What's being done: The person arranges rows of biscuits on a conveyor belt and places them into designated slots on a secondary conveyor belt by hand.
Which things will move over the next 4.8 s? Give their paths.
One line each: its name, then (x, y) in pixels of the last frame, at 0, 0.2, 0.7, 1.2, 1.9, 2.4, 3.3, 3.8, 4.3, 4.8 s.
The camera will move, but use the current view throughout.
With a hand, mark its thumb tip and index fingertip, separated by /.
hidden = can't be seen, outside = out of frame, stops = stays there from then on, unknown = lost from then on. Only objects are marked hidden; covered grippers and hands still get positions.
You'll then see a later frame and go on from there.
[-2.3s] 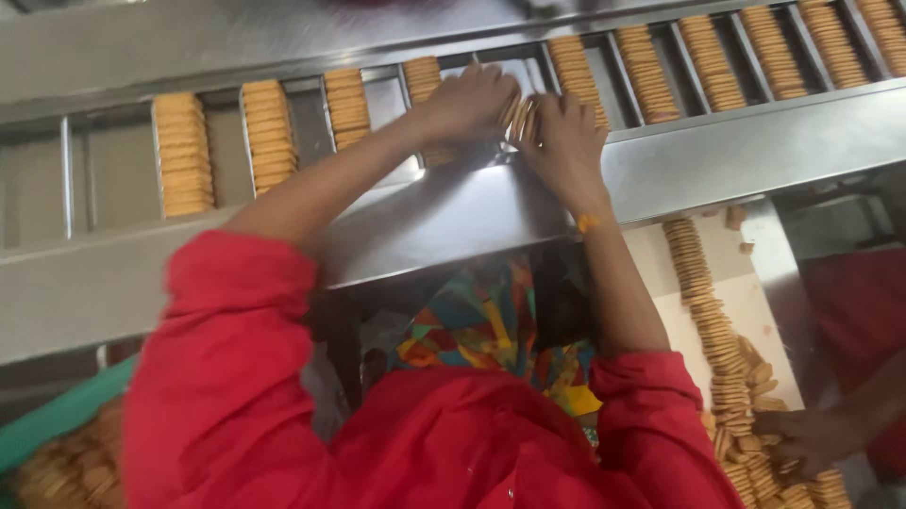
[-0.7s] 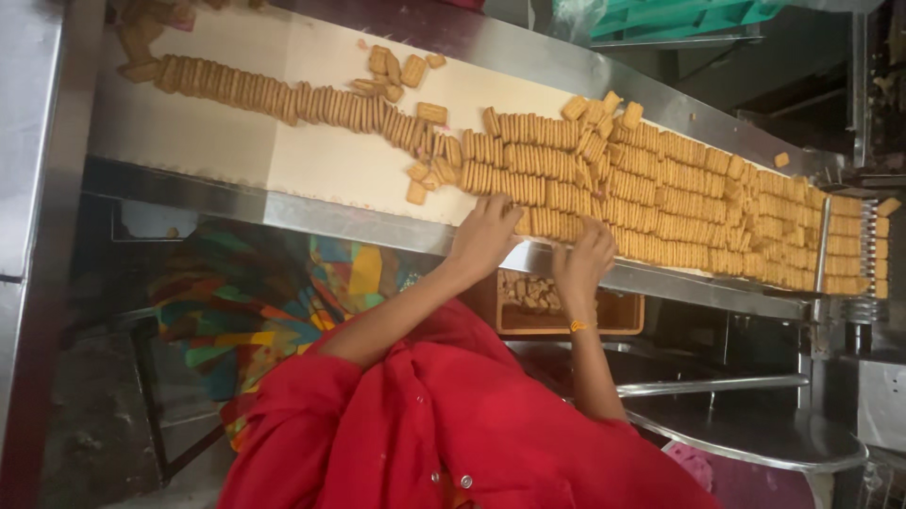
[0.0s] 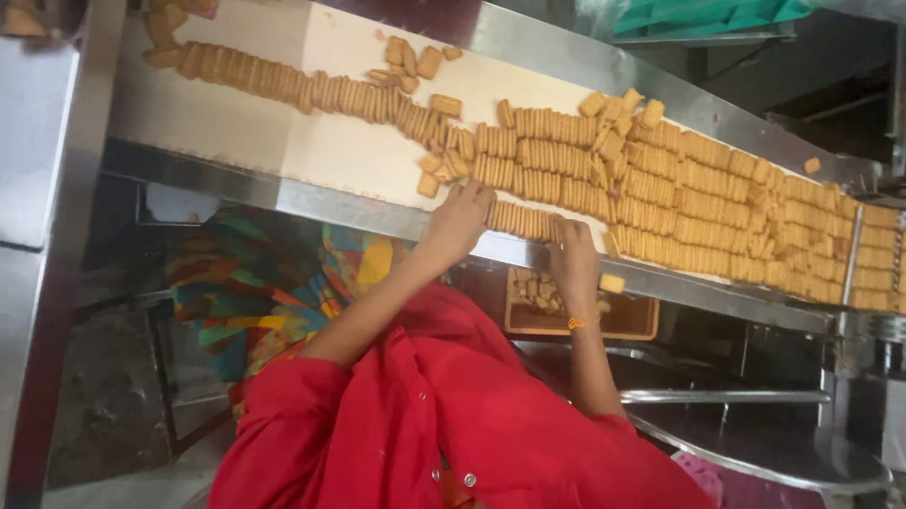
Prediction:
small stack of biscuits: (521, 221) (518, 214) (542, 218) (540, 220) (543, 222) (532, 232) (524, 220) (493, 244) (392, 224) outside
stack of biscuits: (510, 177) (510, 177) (510, 177) (510, 177) (490, 176) (446, 185) (336, 187) outside outside outside
left hand: (483, 219)/(496, 191) (487, 233)/(494, 192) (471, 217)/(474, 188) (474, 182)/(470, 144) (483, 208)/(483, 159) (487, 204)/(478, 172) (388, 211)/(370, 168) (72, 415)/outside outside outside
right hand: (557, 243)/(560, 213) (535, 240)/(545, 207) (513, 235)/(532, 206) (482, 248)/(493, 219) (510, 231)/(533, 207) (504, 230)/(510, 217) (505, 224)/(515, 203) (496, 256)/(497, 234) (374, 242)/(384, 200) outside

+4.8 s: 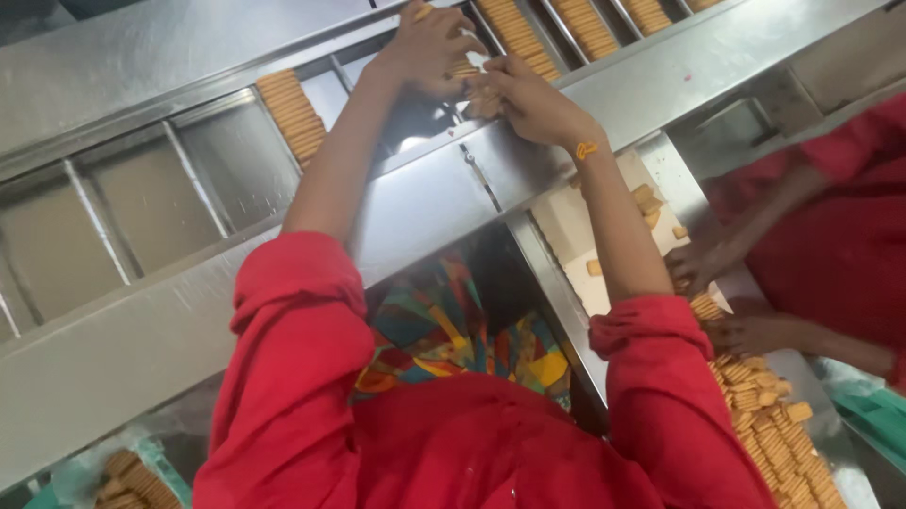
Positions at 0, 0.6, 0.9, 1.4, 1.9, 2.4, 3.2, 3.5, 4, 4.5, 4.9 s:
small stack of biscuits: (486, 96) (494, 80) (528, 61) (528, 61) hidden hidden hidden hidden hidden hidden hidden
stack of biscuits: (442, 45) (473, 41) (487, 39) (509, 21) hidden hidden hidden hidden hidden hidden hidden
stack of biscuits: hidden hidden hidden (653, 343) (653, 343) (674, 334) (651, 310) (427, 258) (435, 254) (655, 376) (663, 324)
left hand: (470, 88)/(482, 56) (472, 0)/outside outside (487, 0)/outside (603, 170)/(619, 158) (621, 336)/(639, 306) (545, 301)/(570, 259) (373, 265)/(368, 227) (383, 247)/(371, 219) (611, 391)/(627, 388) (602, 328)/(611, 328)
right hand: (502, 111)/(476, 85) (520, 96)/(494, 67) (496, 139)/(502, 109) (457, 321)/(454, 299) (564, 349)/(574, 333) (650, 368)/(676, 340) (572, 292)/(605, 277) (595, 288)/(598, 263) (595, 318)/(591, 303) (702, 349)/(707, 328) (728, 401)/(738, 395)

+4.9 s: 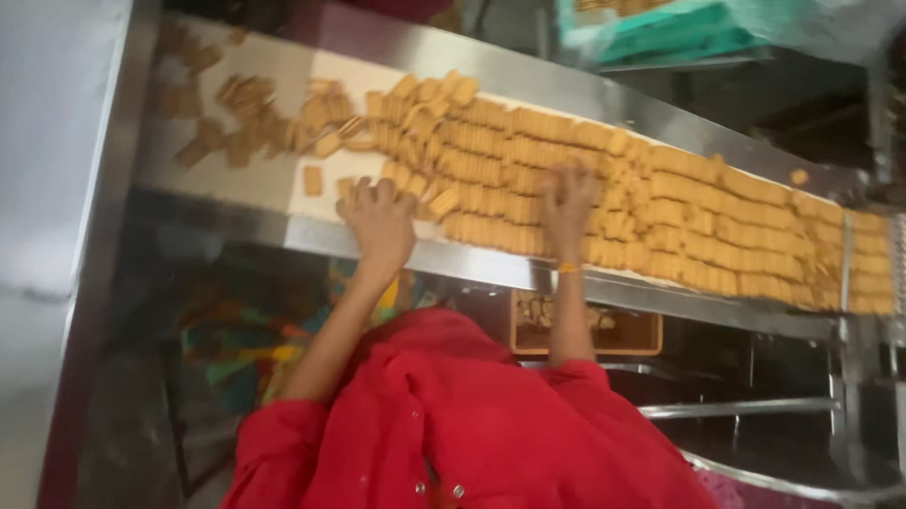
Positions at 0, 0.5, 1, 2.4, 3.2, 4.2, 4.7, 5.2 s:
stack of biscuits: (377, 198) (417, 202) (421, 218) outside outside hidden hidden hidden
small stack of biscuits: (566, 184) (559, 181) (556, 179) outside outside stops
small stack of biscuits: hidden hidden hidden hidden hidden (495, 239) (494, 229) (477, 227)
left hand: (403, 214)/(412, 207) (431, 229)/(429, 208) (443, 249)/(436, 210) outside outside (420, 246)/(428, 225) (446, 248)/(450, 211) (441, 249)/(444, 208)
right hand: (547, 183)/(550, 171) (533, 185)/(535, 168) (532, 188)/(551, 154) (10, 332)/outside (30, 342)/outside (508, 253)/(522, 214) (503, 237)/(508, 201) (484, 243)/(485, 215)

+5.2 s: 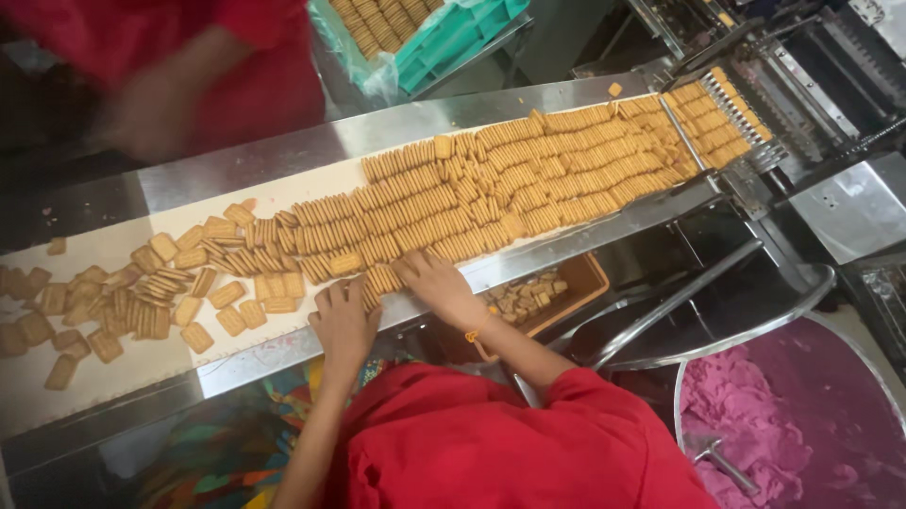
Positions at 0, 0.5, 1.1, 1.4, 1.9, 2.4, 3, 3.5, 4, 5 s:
stack of biscuits: (360, 290) (346, 300) (345, 297) (354, 296) (202, 352) outside outside outside hidden hidden
small stack of biscuits: (398, 274) (391, 276) (388, 285) (396, 282) (404, 281) outside outside outside stops
left hand: (380, 312)/(360, 276) (368, 315)/(348, 282) (363, 319)/(350, 279) (365, 319)/(356, 280) (245, 357)/(218, 310) outside outside outside outside (350, 307)/(332, 276)
right hand: (411, 285)/(397, 262) (411, 290)/(391, 257) (386, 308)/(371, 265) (374, 314)/(366, 273) (378, 307)/(369, 275) outside outside outside (366, 313)/(352, 306) (380, 300)/(374, 249)

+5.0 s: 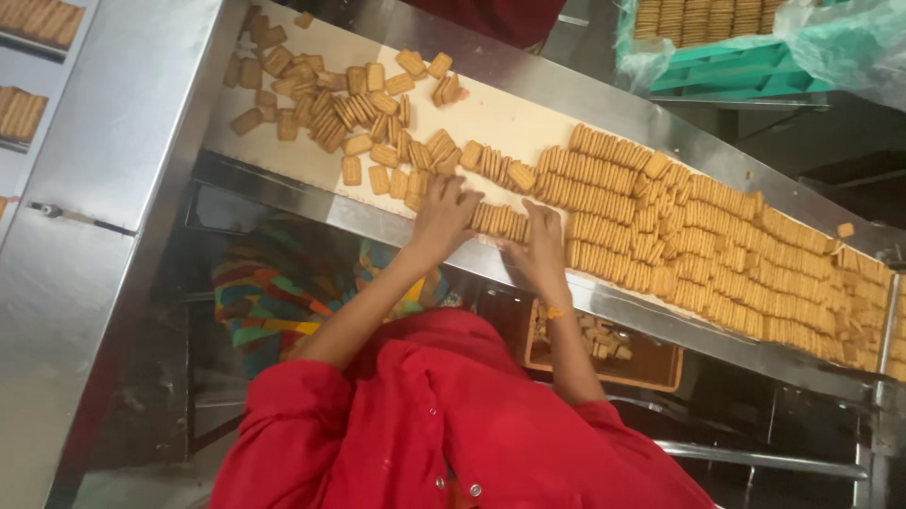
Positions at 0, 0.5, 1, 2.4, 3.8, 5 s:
stack of biscuits: (478, 216) (371, 230) outside outside hidden hidden
small stack of biscuits: (522, 229) (508, 246) (73, 346) outside hidden hidden
stack of biscuits: hidden hidden hidden hidden (536, 275) (511, 279)
small stack of biscuits: hidden hidden hidden hidden (574, 286) (551, 293)
left hand: (471, 231)/(477, 197) (392, 261)/(391, 211) (37, 474)/outside outside (431, 312)/(435, 290) (513, 293)/(518, 263)
right hand: (500, 243)/(525, 199) (479, 254)/(483, 231) (80, 388)/(35, 383) outside (490, 297)/(480, 257) (533, 316)/(549, 270)

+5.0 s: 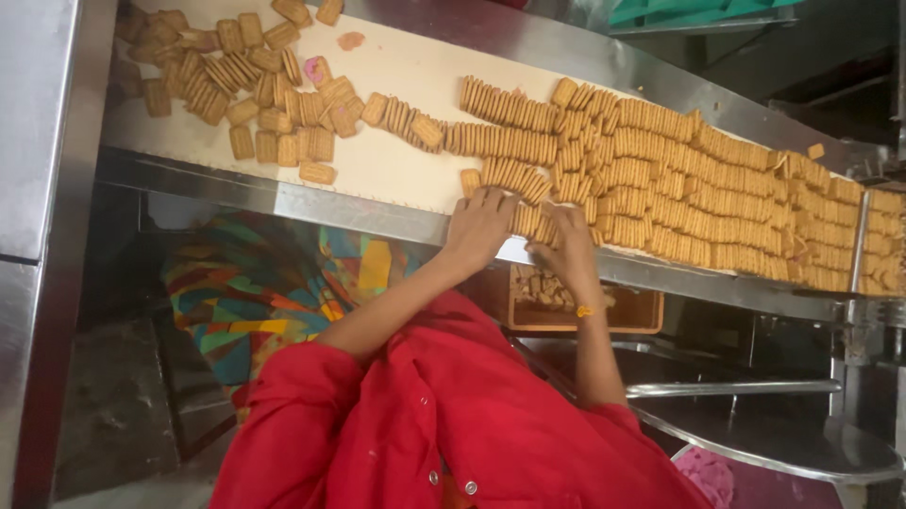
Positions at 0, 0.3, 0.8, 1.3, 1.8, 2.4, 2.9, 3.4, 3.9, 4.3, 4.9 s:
stack of biscuits: (507, 215) (497, 217) (496, 215) (441, 207) (38, 482) outside outside hidden hidden hidden hidden
small stack of biscuits: (549, 226) (541, 223) (543, 222) (558, 210) (293, 293) outside outside hidden hidden hidden hidden
stack of biscuits: (515, 177) (515, 177) (515, 177) (515, 177) (515, 177) (515, 177) (515, 177) (515, 177) (402, 194) (391, 184) (280, 168)
small stack of biscuits: hidden hidden hidden hidden hidden hidden hidden hidden (468, 205) (452, 212) (435, 229)
left hand: (509, 230)/(513, 197) (504, 237)/(509, 202) (506, 237)/(512, 201) (457, 231)/(456, 189) (119, 464)/(41, 431) outside outside (333, 237)/(320, 194) (422, 228)/(411, 198) (415, 233)/(405, 208) (302, 194)/(287, 164)
right hand: (530, 252)/(545, 202) (516, 245)/(537, 205) (516, 241)/(532, 204) (519, 208)/(554, 177) (303, 309)/(287, 259) outside outside (381, 245)/(380, 219) (435, 223)/(463, 199) (453, 226)/(446, 209) (419, 240)/(421, 228)

